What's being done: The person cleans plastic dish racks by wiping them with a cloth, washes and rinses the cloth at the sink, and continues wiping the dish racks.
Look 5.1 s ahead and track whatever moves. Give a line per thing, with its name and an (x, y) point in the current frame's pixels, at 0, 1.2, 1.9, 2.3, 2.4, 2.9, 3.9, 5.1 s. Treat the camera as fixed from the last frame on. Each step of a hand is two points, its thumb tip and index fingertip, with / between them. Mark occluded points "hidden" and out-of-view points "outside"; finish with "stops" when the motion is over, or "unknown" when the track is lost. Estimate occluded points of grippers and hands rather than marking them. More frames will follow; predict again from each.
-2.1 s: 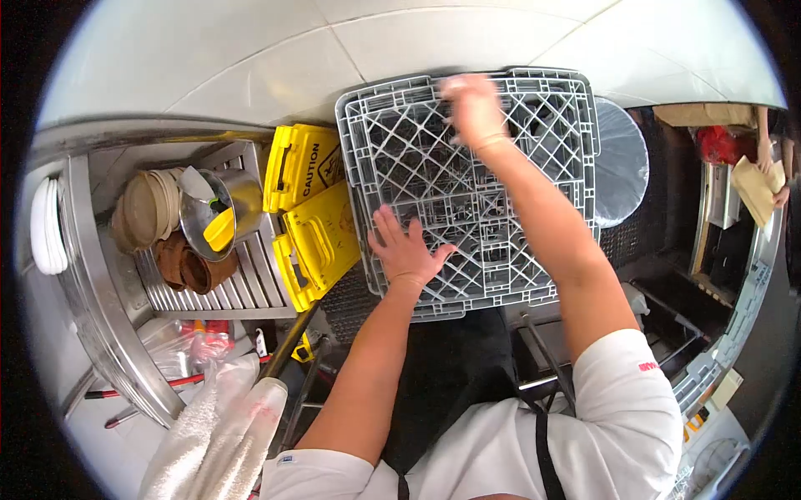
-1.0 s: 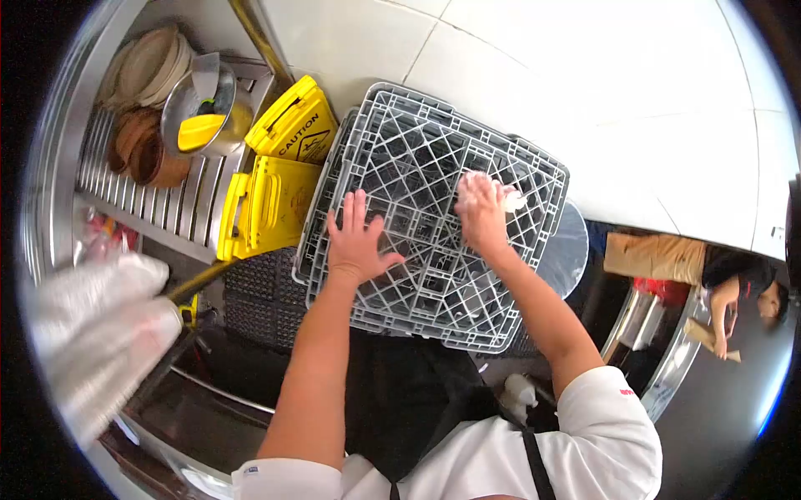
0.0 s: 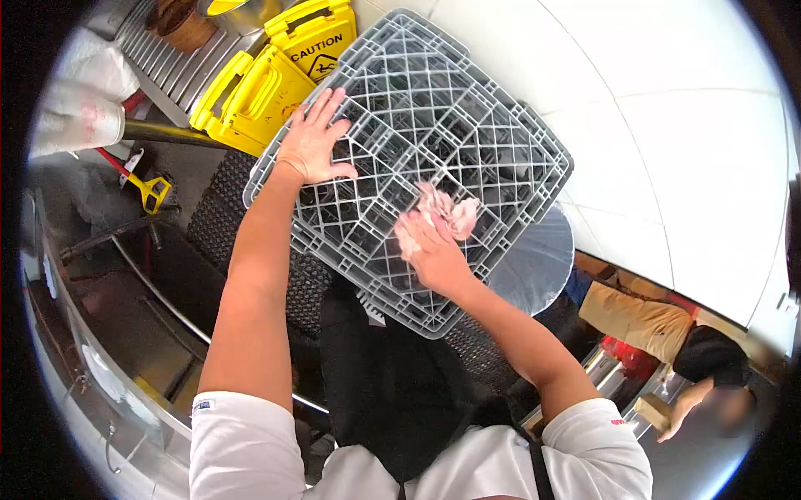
pink cleaning cloth: (438, 216) (456, 177) (389, 166) (386, 168) (372, 152) (364, 146) (374, 151) (345, 127)
left hand: (353, 174)/(342, 126) (367, 215)/(318, 196) (364, 219)/(318, 197) (362, 221)/(315, 201) stops
right hand: (418, 253)/(404, 231) (450, 168)/(439, 158) (403, 174)/(392, 171) (395, 168)/(387, 172) (386, 158)/(381, 159) (372, 155)/(370, 135) (385, 159)/(385, 143) (351, 136)/(348, 118)

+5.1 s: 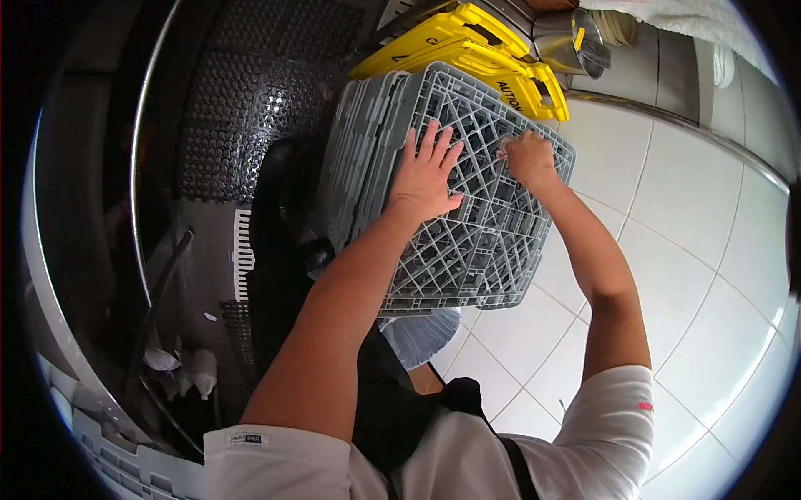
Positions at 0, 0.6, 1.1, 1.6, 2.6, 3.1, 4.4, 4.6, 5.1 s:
pink cleaning cloth: (507, 149) (511, 152) (524, 250) (468, 360) (502, 242) (413, 33) (490, 312) (486, 310) (498, 346)
left hand: (459, 195)/(459, 144) (460, 195)/(459, 143) (463, 196)/(459, 143) (265, 256)/(220, 219) unknown
right hand: (505, 157)/(512, 149) (513, 162)/(514, 157) (522, 261)/(521, 247) (466, 363)/(471, 348) (503, 234)/(515, 208) (415, 36)/outside (507, 298)/(499, 296) (512, 301)/(513, 284) (577, 333)/(531, 321)

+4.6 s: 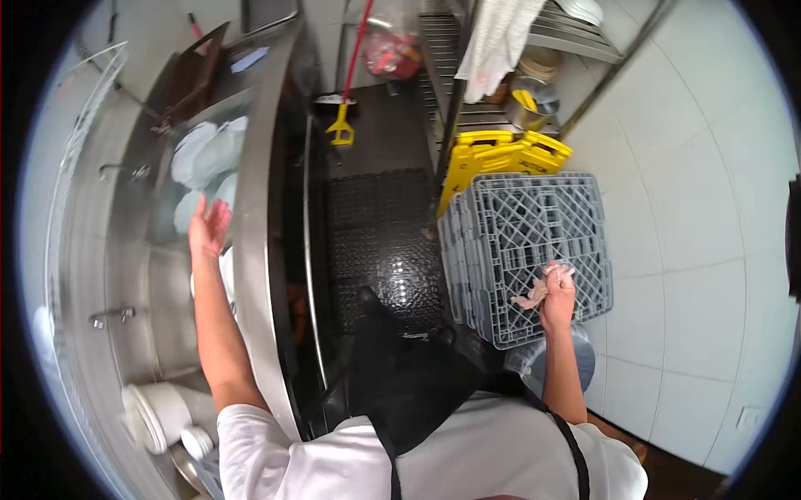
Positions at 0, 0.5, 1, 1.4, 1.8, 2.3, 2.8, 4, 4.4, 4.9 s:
pink cleaning cloth: (542, 286) (526, 280) (480, 189) (385, 81) (338, 54) (223, 130) (206, 288) (178, 252) (173, 271) (178, 276)
translucent plastic jug scoop: (223, 150) (223, 150) (213, 151) (218, 144) (203, 161) (148, 217) (192, 356) (220, 440) (227, 442) (227, 442)
left hand: (201, 197)/(209, 202) (221, 140)/(238, 143) (213, 166)/(222, 169) (223, 156)/(236, 149) (202, 168)/(218, 170) (145, 238)/(163, 244) (169, 356)/(190, 372) (218, 441)/(242, 457) (182, 272)/(179, 281) (183, 276)/(177, 279)
right hand: (553, 272)/(550, 264) (560, 248)/(535, 259) (494, 151)/(481, 166) (385, 52)/(382, 67) (332, 33)/(328, 46) (210, 130)/(208, 133) (194, 297)/(200, 305) (171, 250)/(169, 258) (169, 272)/(169, 272) (171, 260)/(168, 259)

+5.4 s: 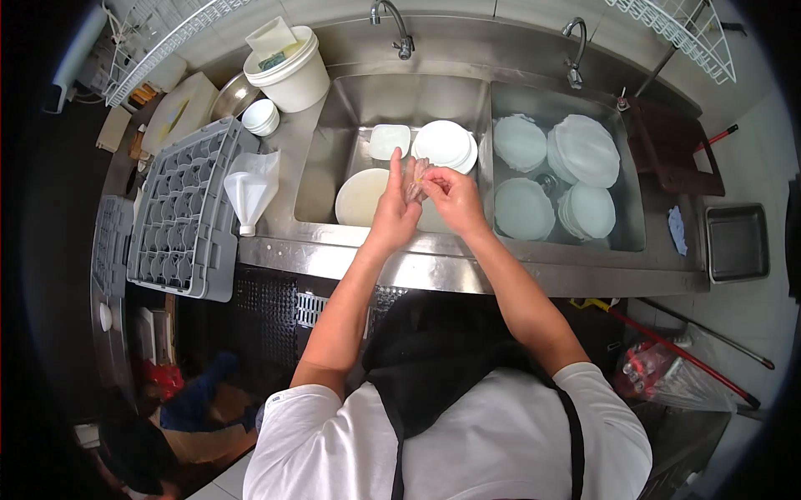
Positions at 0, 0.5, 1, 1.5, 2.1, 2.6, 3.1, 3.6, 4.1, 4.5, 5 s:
pink cleaning cloth: (417, 179) (435, 170) (537, 257) (425, 456) (337, 473) (336, 485) (369, 485) (401, 484) stops
left hand: (414, 204)/(395, 149) (427, 177)/(416, 134) (524, 241)/(533, 220) (455, 406)/(469, 401) (357, 432)/(382, 431) (349, 443)/(376, 452) (392, 470)/(426, 472) (398, 466)/(424, 462) stops
right hand: (422, 184)/(423, 179) (444, 189)/(443, 172) (556, 277)/(551, 261) (428, 468)/(444, 460) (334, 467)/(342, 468) (334, 476)/(339, 477) (371, 481)/(369, 479) (408, 481)/(408, 483) stops

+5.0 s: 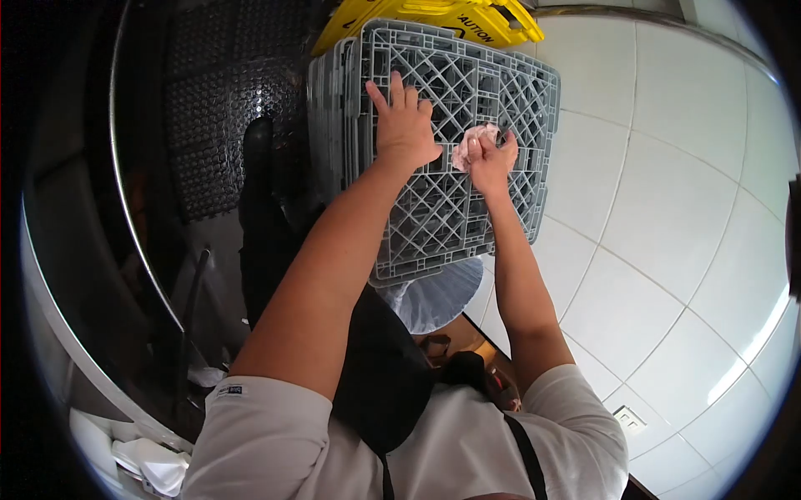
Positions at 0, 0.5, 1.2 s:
right hand: (470, 138)/(475, 131) (459, 160)/(464, 151) (458, 177)/(468, 146)

